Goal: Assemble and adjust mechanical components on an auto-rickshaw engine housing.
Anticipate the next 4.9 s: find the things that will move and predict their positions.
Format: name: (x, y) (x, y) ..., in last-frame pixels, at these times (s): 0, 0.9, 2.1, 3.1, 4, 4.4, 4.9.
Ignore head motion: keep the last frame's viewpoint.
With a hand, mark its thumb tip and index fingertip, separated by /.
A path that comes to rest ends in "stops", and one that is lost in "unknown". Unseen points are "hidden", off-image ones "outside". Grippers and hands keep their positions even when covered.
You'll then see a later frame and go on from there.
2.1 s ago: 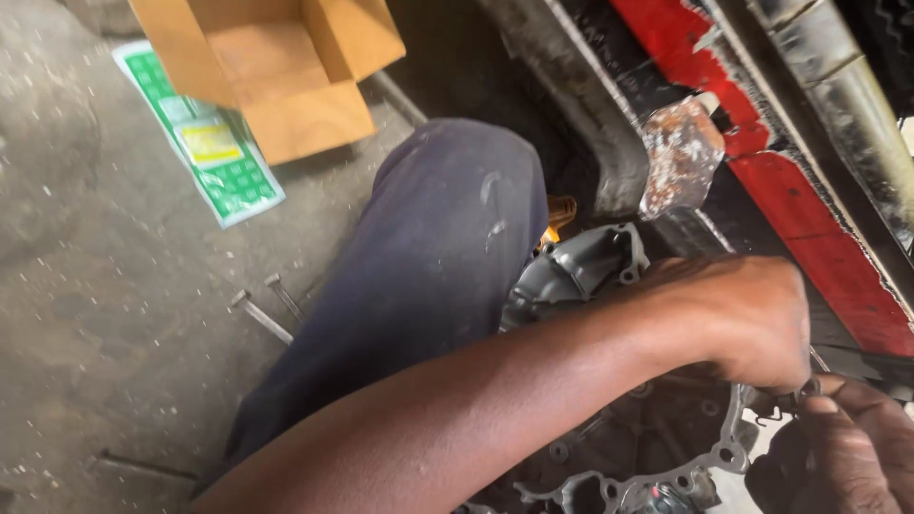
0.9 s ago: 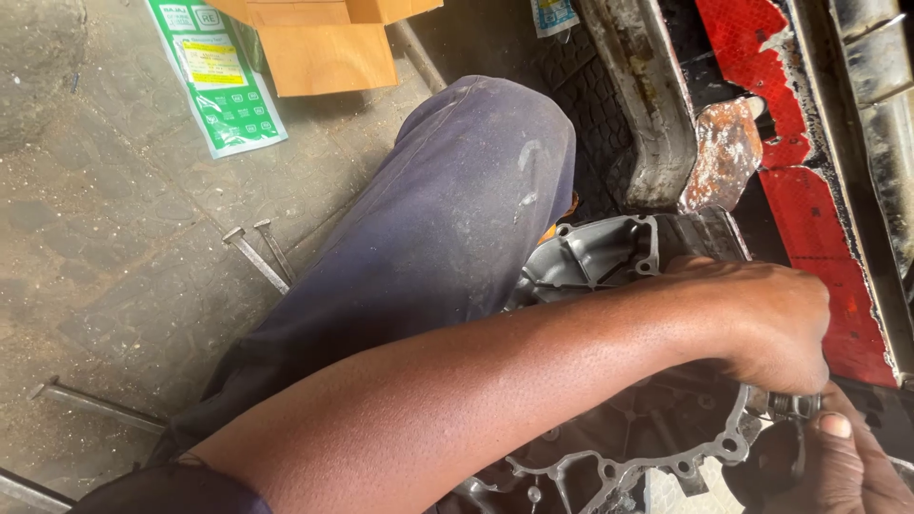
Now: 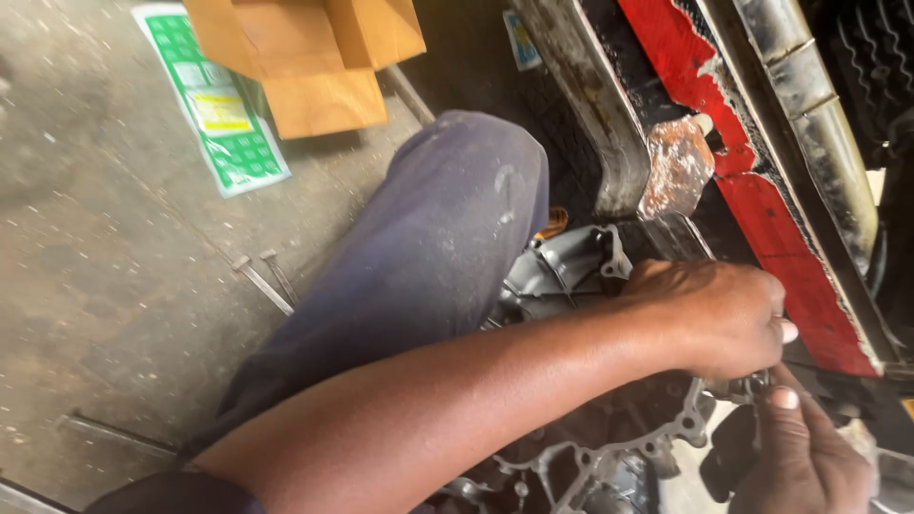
grey metal engine housing cover: (600, 421) (599, 423) (603, 430) (663, 441) outside outside outside
silver splined lever arm: (754, 383) (739, 401) (724, 408) (717, 462) outside (669, 505) outside
left hand: (787, 335)/(758, 331) (779, 386)/(733, 369) (774, 390)/(727, 359) (799, 438)/(771, 422) outside/(806, 471) outside/(828, 482) outside/(799, 499)
right hand: (784, 387)/(770, 365) (740, 440)/(751, 425) (716, 440)/(725, 418) (663, 475)/(703, 448) outside/(730, 503) outside outside/(816, 492)

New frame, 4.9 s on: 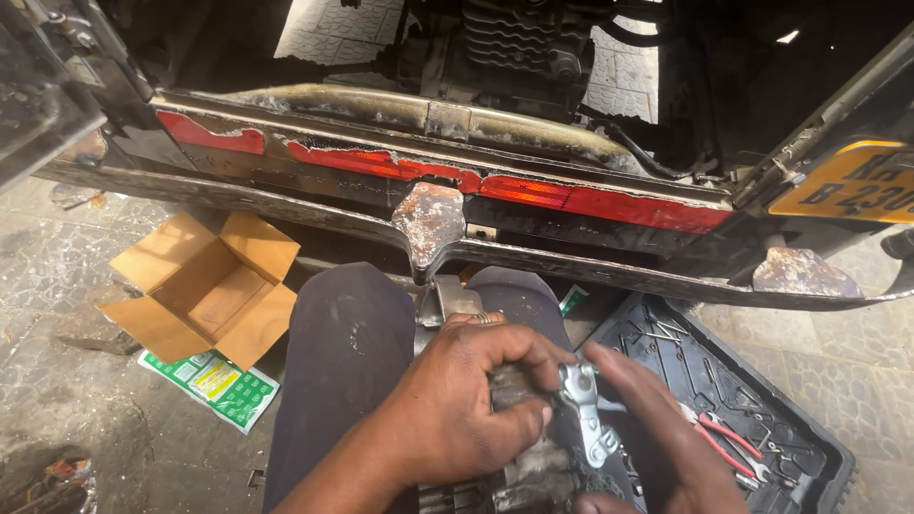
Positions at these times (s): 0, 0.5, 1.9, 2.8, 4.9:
grey metal engine housing cover: (521, 468) (531, 390) (553, 447) (511, 368) (556, 373)
silver splined lever arm: (588, 411) (586, 383) (598, 390) (581, 383) (593, 366)
left hand: (543, 410)/(541, 396) (562, 398)/(554, 367) (579, 353)/(562, 336) (561, 379)/(544, 348) (595, 399)/(574, 346)
right hand: (577, 490)/(596, 365) (568, 407)/(580, 356) (594, 364)/(568, 356) (655, 419)/(649, 419) unknown

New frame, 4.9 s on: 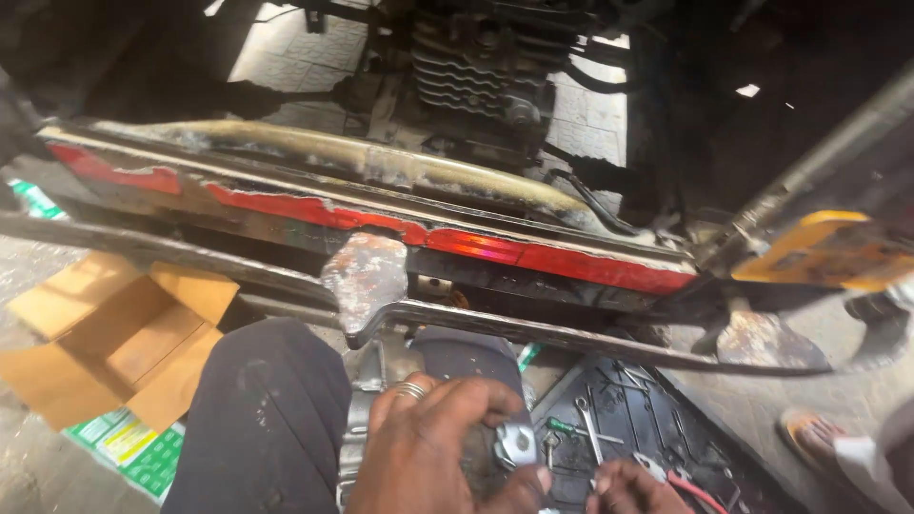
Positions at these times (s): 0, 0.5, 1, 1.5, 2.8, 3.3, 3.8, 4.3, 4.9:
grey metal engine housing cover: (478, 454) (435, 381) (435, 381) (473, 424) (444, 463) (443, 468) (447, 469) (452, 454) (439, 441)
silver splined lever arm: (518, 448) (549, 407) (549, 407) (549, 407) (497, 480) (484, 478) (482, 484) (481, 474) (493, 457)
tubular box spanner: hidden hidden (632, 508) hidden (694, 391) (663, 392) (584, 421) (584, 413) hidden
left hand: (526, 482)/(506, 415) (550, 505)/(580, 464) (425, 462)/(438, 422) (469, 441)/(464, 378) (500, 501)/(440, 408) (499, 509)/(439, 418) (502, 506)/(441, 412) (503, 492)/(439, 406) (500, 477)/(444, 395)

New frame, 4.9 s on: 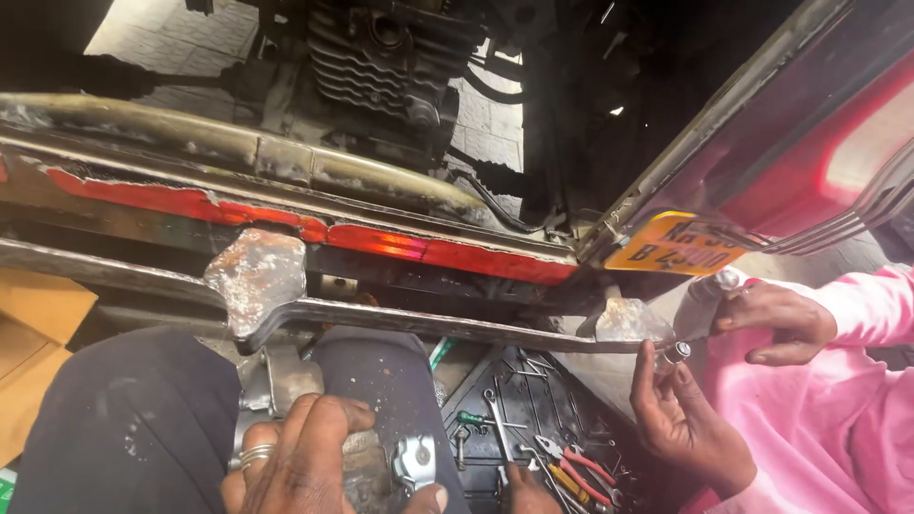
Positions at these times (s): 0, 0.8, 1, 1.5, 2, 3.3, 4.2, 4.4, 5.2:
grey metal engine housing cover: (357, 464) (376, 461) (374, 459) (363, 453) (341, 462) (352, 500) hidden hidden (353, 501)
silver splined lever arm: (416, 468) (427, 456) (425, 451) (412, 448) (435, 464) (425, 457) (410, 448) (411, 454) (417, 475)
left hand: (422, 489)/(364, 414) (432, 485)/(373, 410) (435, 478)/(375, 410) (422, 471)/(361, 405) (136, 492)/(163, 476) (356, 446)/(376, 420) (375, 440)/(397, 410) unknown
right hand: (686, 366)/(674, 352) (665, 366)/(649, 350) (666, 363)/(655, 349) (747, 423)/(711, 421) (602, 491)/(608, 480) (439, 490)/(443, 486) (713, 409)/(691, 383) (735, 440)/(694, 403) outside/(429, 510)

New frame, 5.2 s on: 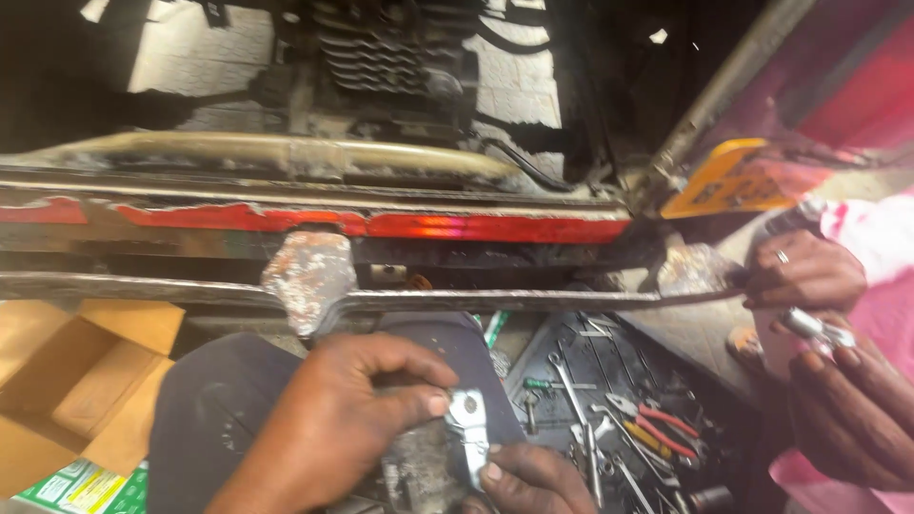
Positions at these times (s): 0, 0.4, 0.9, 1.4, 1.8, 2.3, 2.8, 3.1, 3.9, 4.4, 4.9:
grey metal engine housing cover: (417, 460) (401, 471) (412, 459) (420, 464) (410, 459) (436, 495) outside outside outside (456, 513) outside
silver splined lever arm: (471, 433) (470, 445) (475, 441) (483, 439) (481, 429) (498, 465) outside outside (513, 508) (506, 501) outside
small clamp bolt: hidden hidden hidden hidden hidden (514, 433) (528, 460) (527, 463) (527, 446) hidden hidden
left hand: (441, 409)/(447, 385) (444, 410)/(441, 398) (445, 404)/(442, 405) (460, 413)/(459, 416) (452, 417)/(457, 394) (463, 444)/(463, 430) (479, 490)/(476, 473) (469, 503)/(475, 482) (482, 469)/(484, 452) (469, 475)/(468, 460) (491, 480)/(487, 465)
right hand: (477, 485)/(492, 464) (459, 503)/(484, 483) (582, 445)/(584, 429) (571, 444)/(569, 437) (557, 451)/(564, 447) (536, 452)/(536, 433) (538, 475)/(527, 447) (541, 465)/(526, 457) (545, 434)/(524, 413) (534, 432)/(520, 396) (545, 435)/(530, 408)

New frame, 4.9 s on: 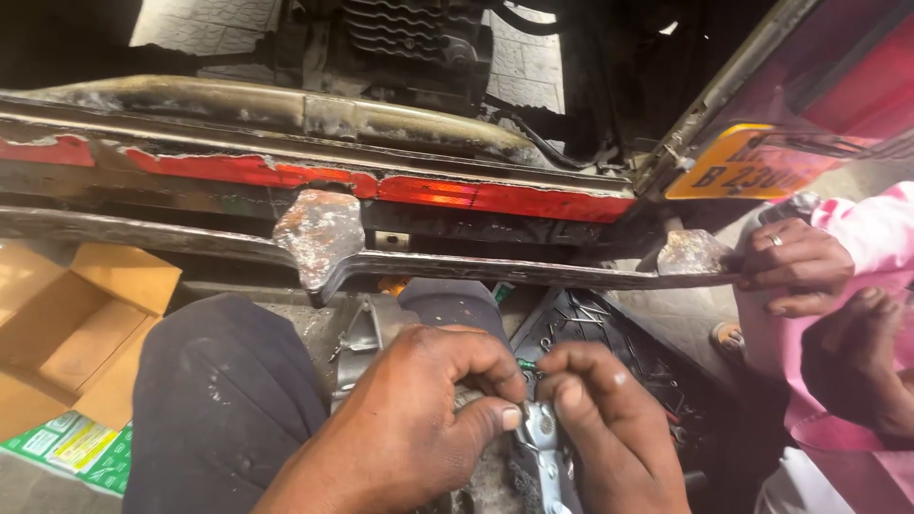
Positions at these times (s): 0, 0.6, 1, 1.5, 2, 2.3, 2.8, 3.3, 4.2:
grey metal engine housing cover: (486, 471) (486, 436) (473, 401) (473, 429) (441, 388) (450, 394) (447, 404) (437, 417) (422, 408)
silver splined lever arm: (544, 454) (544, 432) (528, 425) (500, 399) (495, 409) (499, 404) (490, 406) (484, 407) (476, 404)
long silver ring wrench: (647, 460) (647, 460) (647, 460) (615, 454) (682, 454) (654, 439) (574, 414) (627, 376) (660, 289)
left hand: (515, 419)/(510, 406) (511, 405)/(494, 376) (546, 390)/(469, 360) (467, 341)/(460, 340) (488, 370)/(475, 352) (501, 374)/(485, 348) (492, 405)/(483, 360) (495, 424)/(455, 332) (476, 426)/(415, 299)
right hand: (561, 387)/(546, 363) (561, 365)/(546, 399) (553, 360)/(536, 377) (618, 481)/(621, 458) (640, 457)/(652, 447) (657, 447)/(644, 427) (608, 464)/(597, 448) (627, 455)/(602, 407) (633, 383)/(642, 320)

